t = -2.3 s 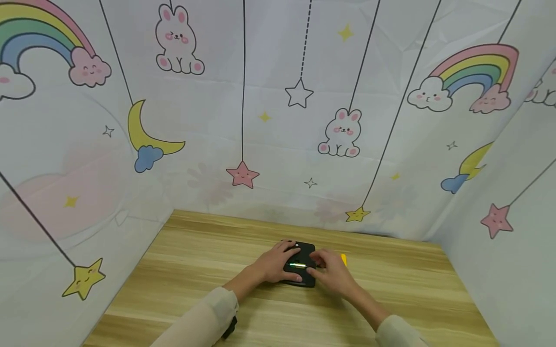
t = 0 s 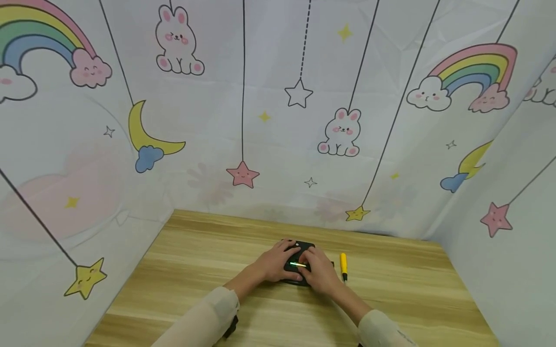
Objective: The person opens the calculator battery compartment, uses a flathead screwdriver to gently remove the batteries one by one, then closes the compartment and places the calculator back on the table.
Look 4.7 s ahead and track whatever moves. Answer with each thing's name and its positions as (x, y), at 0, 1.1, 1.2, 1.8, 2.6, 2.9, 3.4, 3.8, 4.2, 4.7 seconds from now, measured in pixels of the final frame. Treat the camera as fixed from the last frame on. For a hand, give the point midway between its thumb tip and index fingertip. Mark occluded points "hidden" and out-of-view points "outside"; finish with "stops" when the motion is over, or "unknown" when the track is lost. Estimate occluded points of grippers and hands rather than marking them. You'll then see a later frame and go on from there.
green battery: (298, 264) (299, 264) (299, 264) (304, 263) (307, 263) (306, 263) (311, 262) (317, 263) (320, 263) (323, 264)
right hand: (294, 264) (294, 264) (295, 264) (300, 263) (302, 263) (303, 263) (306, 262) (312, 263) (316, 264) (319, 263)

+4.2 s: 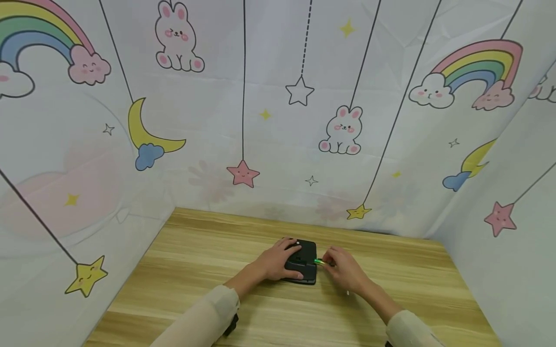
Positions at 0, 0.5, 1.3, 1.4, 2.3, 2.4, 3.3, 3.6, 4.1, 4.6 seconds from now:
green battery: (321, 262) (324, 262) (326, 267) (326, 268) (326, 271) stops

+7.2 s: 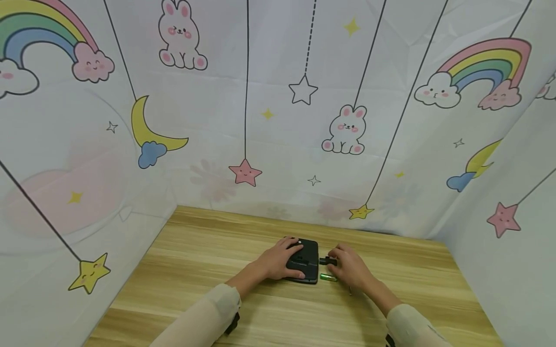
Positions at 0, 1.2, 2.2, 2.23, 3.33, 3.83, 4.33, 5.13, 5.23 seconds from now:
black battery cover: (328, 261) (327, 261) (327, 261) (327, 261) (326, 258) (323, 258) (317, 259) (311, 259) (310, 259)
right hand: (322, 260) (320, 260) (320, 259) (320, 260) (317, 258) (313, 258) (309, 258) (302, 259) (301, 259)

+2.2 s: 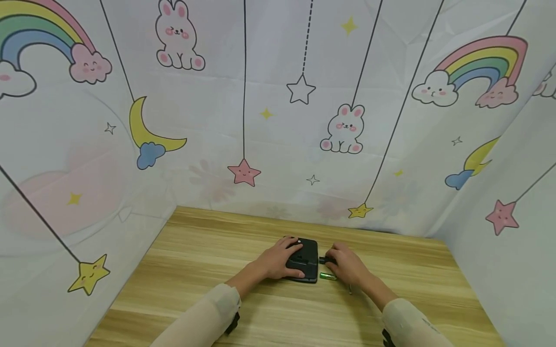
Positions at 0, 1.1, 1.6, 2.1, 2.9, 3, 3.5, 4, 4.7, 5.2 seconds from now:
black battery cover: (327, 260) (325, 257) (322, 257) (317, 258) (310, 258) (309, 258) (304, 259) (302, 259) stops
right hand: (320, 259) (317, 257) (313, 257) (308, 257) (302, 258) (301, 258) (296, 258) (294, 259) stops

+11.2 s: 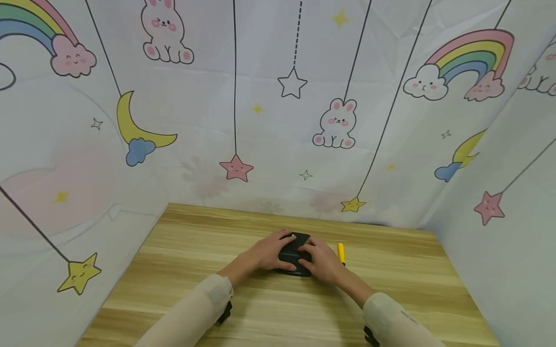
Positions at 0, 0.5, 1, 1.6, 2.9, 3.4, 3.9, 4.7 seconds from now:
left hand: (292, 250) (282, 250) (275, 252) (273, 253) (271, 252) (272, 253) (273, 251) (272, 246)
right hand: (293, 255) (299, 256) (302, 258) (304, 259) (304, 259) (303, 257) (303, 258) (304, 252)

